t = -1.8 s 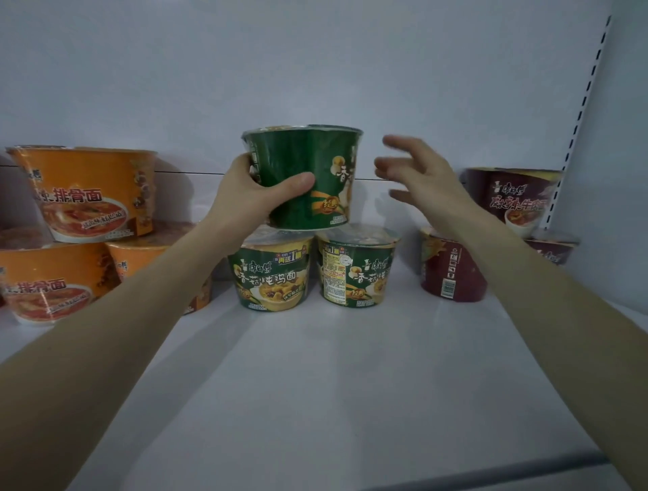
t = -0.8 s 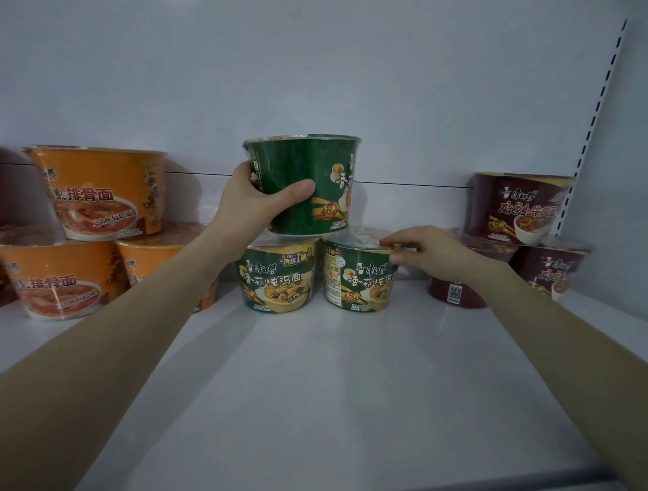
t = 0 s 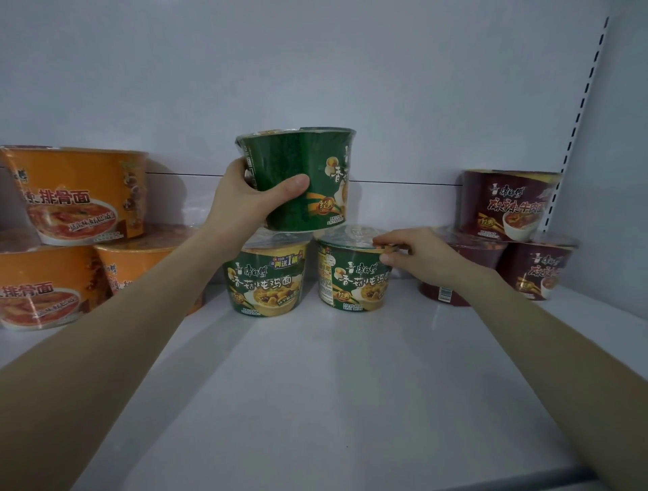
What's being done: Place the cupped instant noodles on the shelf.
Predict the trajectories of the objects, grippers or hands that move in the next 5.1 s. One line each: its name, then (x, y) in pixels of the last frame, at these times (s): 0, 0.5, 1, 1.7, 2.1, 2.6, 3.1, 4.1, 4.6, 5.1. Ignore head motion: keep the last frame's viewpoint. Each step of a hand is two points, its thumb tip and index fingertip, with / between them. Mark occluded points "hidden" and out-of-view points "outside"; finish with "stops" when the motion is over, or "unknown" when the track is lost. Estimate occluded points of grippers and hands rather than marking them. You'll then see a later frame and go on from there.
green instant noodle cup: (298, 179) (303, 182) (302, 182) (316, 179) (318, 184) (320, 188) (314, 202) stops
left hand: (311, 177)/(275, 159) (316, 178)/(281, 160) (304, 179)/(284, 168) (299, 173)/(273, 165) (312, 194)/(296, 172) (337, 371)/(345, 332) (332, 378)/(344, 340) (367, 385)/(346, 354) (519, 383)/(479, 349) (505, 273)/(478, 271)
right hand: (381, 254)/(371, 237) (378, 255)/(369, 237) (387, 161)/(382, 153) (351, 139)/(357, 141) (351, 151)/(351, 145) (341, 156)/(350, 146) (331, 172)/(338, 159) (413, 185)/(409, 190) (585, 237)/(579, 240) (561, 183)/(568, 159)

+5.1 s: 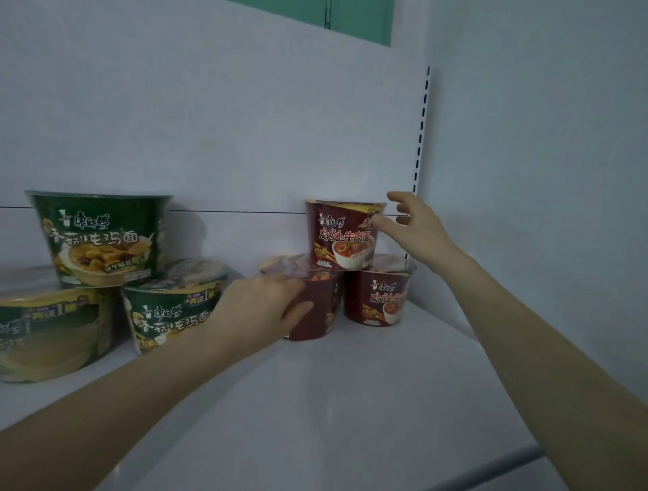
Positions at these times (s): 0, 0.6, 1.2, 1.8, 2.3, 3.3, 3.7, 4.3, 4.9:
maroon instant noodle cup: (344, 234) (343, 234) (350, 227) (346, 227) (344, 227) (338, 217) (338, 226) (328, 216) (329, 215)
left hand: (311, 308)/(293, 306) (312, 280)/(320, 264) (297, 282)/(307, 268) (313, 282)/(314, 270) (314, 281)/(313, 271) (334, 221)/(285, 194) (344, 238)/(318, 212) (338, 226)/(303, 202) (341, 225)/(307, 201)
right hand: (371, 213)/(385, 190) (352, 217)/(368, 197) (358, 212)/(374, 194) (357, 210)/(372, 193) (356, 211)/(371, 193) (355, 198)/(368, 179) (359, 207)/(368, 185) (386, 274)/(385, 267) (388, 258)/(383, 263)

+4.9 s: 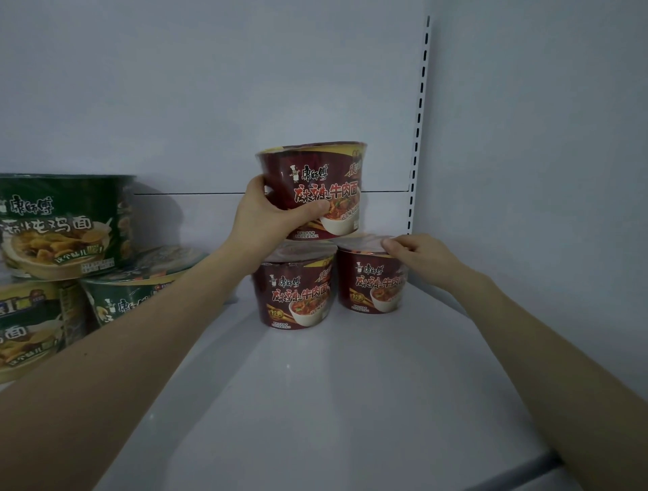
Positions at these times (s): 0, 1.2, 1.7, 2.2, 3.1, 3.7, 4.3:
maroon instant noodle cup: (313, 190) (329, 188) (330, 185) (335, 184) (341, 209) (336, 213) (333, 212)
left hand: (325, 201)/(288, 176) (340, 198)/(304, 175) (342, 195)/(308, 174) (346, 201)/(313, 176) (369, 380)/(376, 341) (374, 390)/(375, 352) (374, 385)/(360, 368)
right hand: (384, 238)/(379, 244) (395, 240)/(396, 249) (397, 240)/(397, 245) (368, 149)/(374, 147) (357, 184)/(379, 167) (354, 191)/(373, 173) (379, 181)/(400, 171)

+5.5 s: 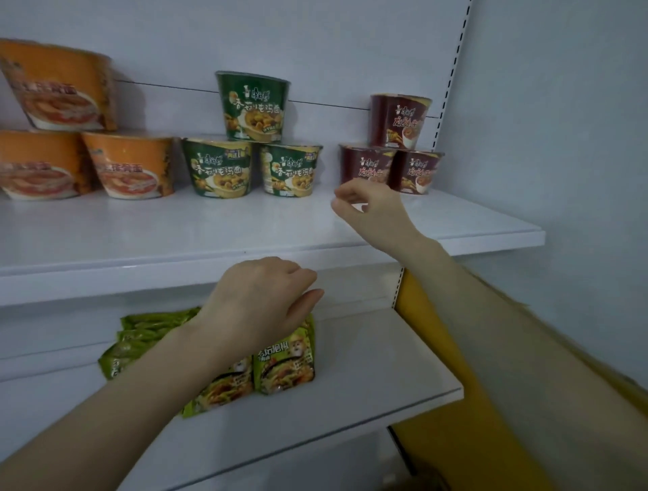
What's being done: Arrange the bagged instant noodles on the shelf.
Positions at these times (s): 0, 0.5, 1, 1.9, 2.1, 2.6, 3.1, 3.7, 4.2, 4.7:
green instant noodle bag: (130, 362) (130, 362) (130, 362) (147, 382) (147, 376) (148, 379) stops
green instant noodle bag: (221, 380) (221, 380) (221, 380) (221, 380) (221, 380) (221, 380) (221, 381) (223, 364) stops
left hand: (317, 286)/(297, 292) (194, 406)/(185, 390) (91, 422)/(77, 399) (141, 401)/(105, 369) (141, 396)/(119, 363) (146, 398)/(104, 361) (152, 403)/(139, 372) (193, 399)/(194, 377) (208, 394)/(211, 381) (228, 391)/(238, 375)
right hand: (335, 198)/(335, 192) (251, 308)/(250, 286) (176, 376)/(183, 342) (155, 402)/(148, 366) (162, 388)/(147, 362) (173, 400)/(166, 367) (202, 406)/(208, 376) (210, 382)/(210, 364) (233, 380)/(231, 365) (271, 378)/(278, 349)

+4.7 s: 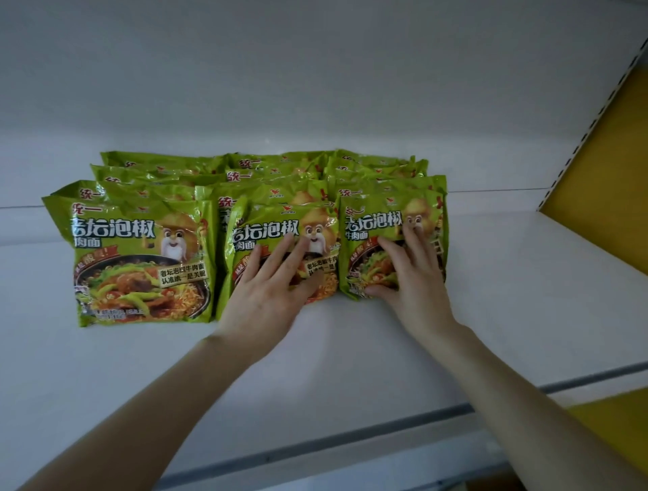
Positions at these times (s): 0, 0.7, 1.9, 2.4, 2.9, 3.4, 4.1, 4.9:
green instant noodle bag: (142, 261) (142, 261) (142, 261) (142, 261) (129, 265) (133, 265) (141, 260) (160, 261)
left hand: (289, 301)/(309, 273) (342, 290)/(355, 254) (299, 294)/(309, 256) (293, 290)/(294, 242) (252, 256)/(245, 225) (236, 229)/(228, 211) (217, 299)/(211, 259) (155, 259)/(78, 197)
right hand: (366, 286)/(379, 237) (388, 212)/(416, 189) (370, 282)/(371, 216) (368, 290)/(367, 215) (316, 299)/(311, 220) (305, 314)/(296, 237) (301, 310)/(286, 250) (252, 308)/(233, 238)

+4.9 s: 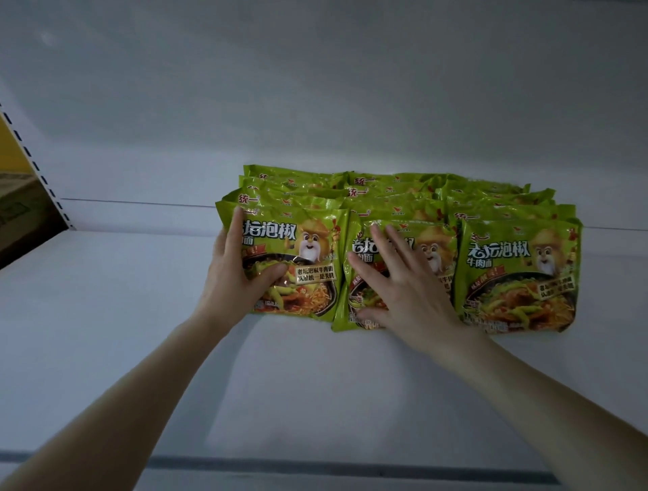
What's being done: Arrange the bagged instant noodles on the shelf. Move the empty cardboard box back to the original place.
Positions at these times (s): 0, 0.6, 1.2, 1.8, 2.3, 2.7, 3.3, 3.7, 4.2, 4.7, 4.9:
green instant noodle bag: (397, 273) (394, 269) (397, 269) (409, 267) (409, 267) (409, 267) hidden hidden hidden hidden hidden
green instant noodle bag: (518, 275) (518, 275) (505, 271) (491, 274) (491, 274) (491, 274) (491, 274) hidden hidden hidden hidden
left hand: (284, 260)/(236, 200) (339, 320)/(345, 262) (376, 321)/(398, 275) (453, 353)/(429, 375) outside unknown
right hand: (358, 319)/(352, 250) (414, 321)/(410, 268) (485, 322)/(493, 269) (510, 284)/(506, 282) outside unknown

